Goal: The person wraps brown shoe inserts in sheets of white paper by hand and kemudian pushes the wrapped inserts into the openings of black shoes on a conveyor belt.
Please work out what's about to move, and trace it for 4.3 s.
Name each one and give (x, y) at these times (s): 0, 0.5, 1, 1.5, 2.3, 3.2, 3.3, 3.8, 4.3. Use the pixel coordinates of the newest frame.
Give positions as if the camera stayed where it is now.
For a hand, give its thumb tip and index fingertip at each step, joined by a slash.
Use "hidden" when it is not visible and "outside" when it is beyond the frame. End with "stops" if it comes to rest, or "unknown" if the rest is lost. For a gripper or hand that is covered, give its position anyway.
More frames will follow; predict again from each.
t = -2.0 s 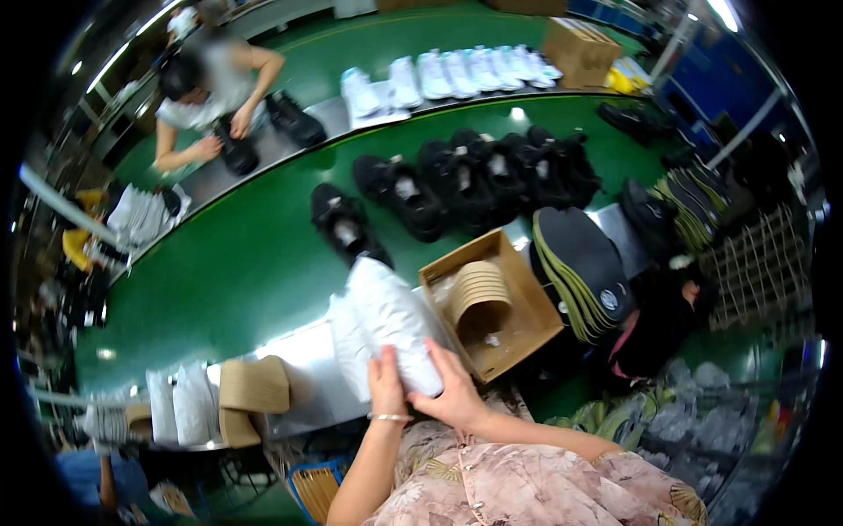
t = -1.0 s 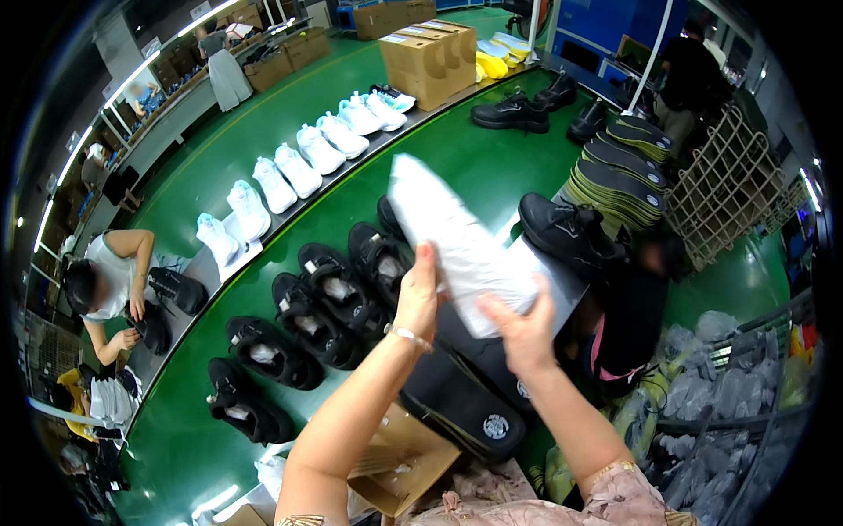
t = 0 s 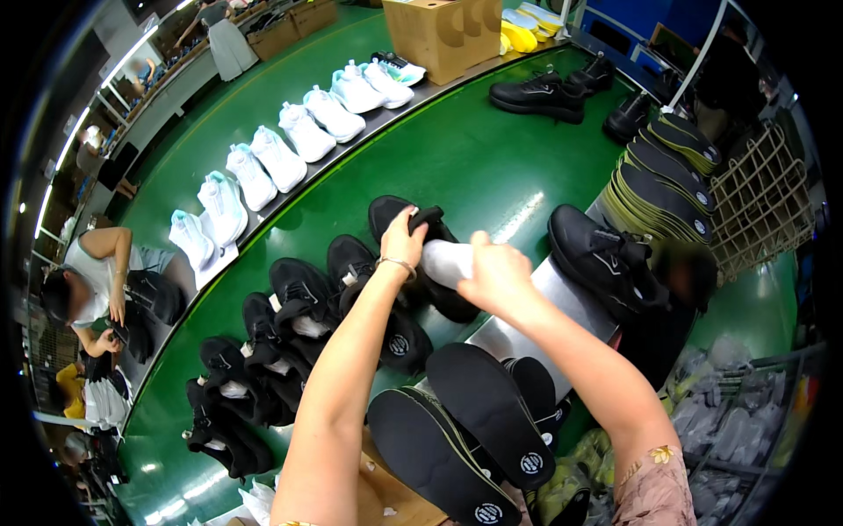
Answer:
white paper-wrapped shoe insert: (450, 263) (422, 255) (421, 252) (414, 262) hidden hidden hidden hidden hidden
black shoe: (421, 256) (418, 248) (418, 257) (417, 276) (417, 261) stops
left hand: (426, 227)/(410, 203) (418, 230)/(412, 223) (418, 230)/(413, 229) (412, 239)/(382, 210) outside outside outside outside outside
right hand: (475, 280)/(484, 257) (426, 271)/(441, 251) (422, 266)/(432, 247) (425, 248)/(433, 228) outside outside outside outside outside

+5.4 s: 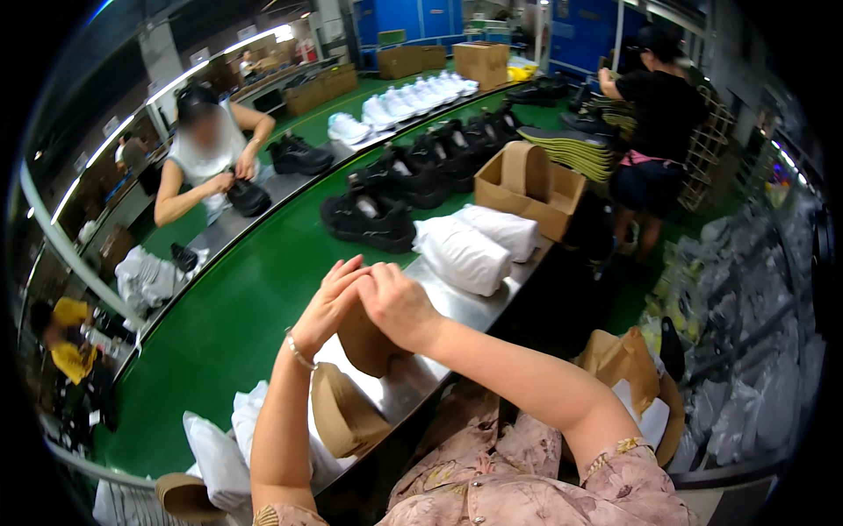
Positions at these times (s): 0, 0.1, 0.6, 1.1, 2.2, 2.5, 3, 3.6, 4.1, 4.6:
brown shoe insert: (367, 339) (364, 338) (392, 344) (571, 362) (539, 379) (545, 375) (547, 368) (535, 387) (558, 386) (555, 356)
sheet of white paper: (641, 413) (641, 413) (641, 413) (641, 413) (641, 413) (641, 413) (641, 413) (620, 433) (624, 430) (632, 371)
left hand: (358, 287)/(370, 272) (354, 289)/(365, 272) (352, 278)/(362, 266) (535, 336)/(534, 324) (526, 347)/(533, 373) (536, 342)/(534, 370) (536, 337)/(539, 360) (528, 357)/(533, 371) (551, 361)/(552, 372) (545, 354)/(541, 363)
right hand: (373, 294)/(371, 286) (368, 293)/(366, 282) (405, 317)/(405, 303) (608, 325)/(631, 310) (512, 521)/outside (528, 498)/(521, 504) (575, 448)/(573, 452) (587, 447)/(593, 446) (610, 448)/(613, 444) (621, 379)/(610, 380)

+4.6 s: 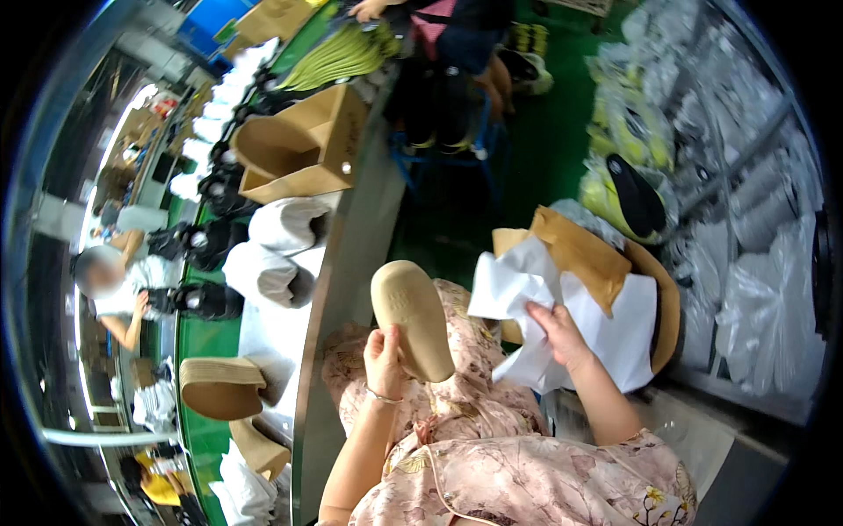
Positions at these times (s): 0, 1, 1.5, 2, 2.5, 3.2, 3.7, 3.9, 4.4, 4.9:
brown shoe insert: (412, 320) (302, 288) (276, 305) (283, 290) (285, 296) (269, 320) hidden hidden hidden hidden
sheet of white paper: (523, 309) (319, 357) (315, 378) (329, 354) (318, 370) (308, 386) (310, 378) (306, 380) (310, 376) (366, 194)
left hand: (392, 328)/(398, 335) (337, 330)/(335, 311) (321, 355)/(317, 331) (332, 338)/(328, 313) (330, 334)/(325, 307) (296, 358)/(299, 327) (306, 358)/(313, 330) (304, 360)/(306, 329) (316, 359)/(329, 337) (258, 198)/(249, 202)
right hand: (531, 306)/(523, 306) (313, 344)/(317, 312) (299, 315)/(302, 296) (322, 285)/(324, 280) (278, 313)/(258, 274) (313, 303)/(299, 276) (298, 316)/(300, 297) (304, 348)/(277, 297) (306, 382)/(309, 292) (343, 188)/(357, 114)

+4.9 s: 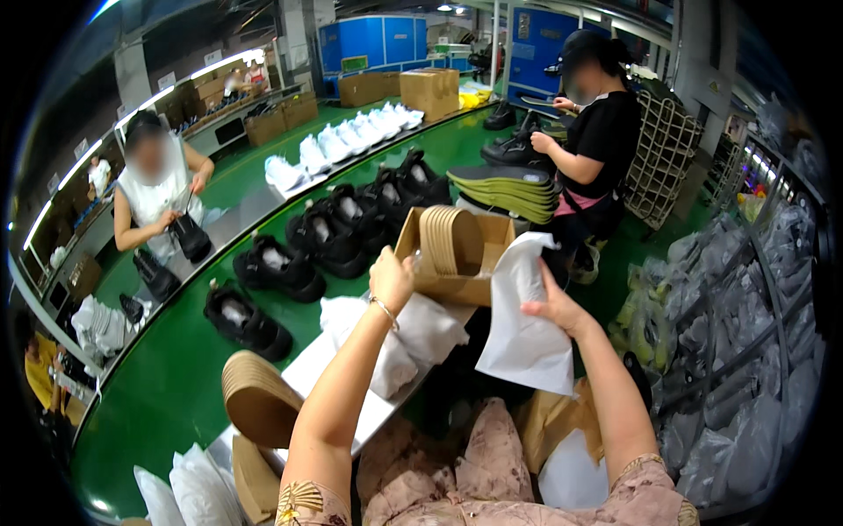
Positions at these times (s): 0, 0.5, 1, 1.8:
sheet of white paper: (527, 322) (527, 359) (528, 347) (536, 326)
open cardboard box of inserts: (454, 256) (476, 280) (478, 262) (481, 262)
left hand: (408, 259)/(392, 255) (407, 260)/(411, 248) (404, 238)/(391, 229) (430, 345)/(422, 326)
right hand: (525, 311)/(535, 258) (540, 343)/(532, 300) (550, 328)/(544, 294) (558, 290)/(538, 293)

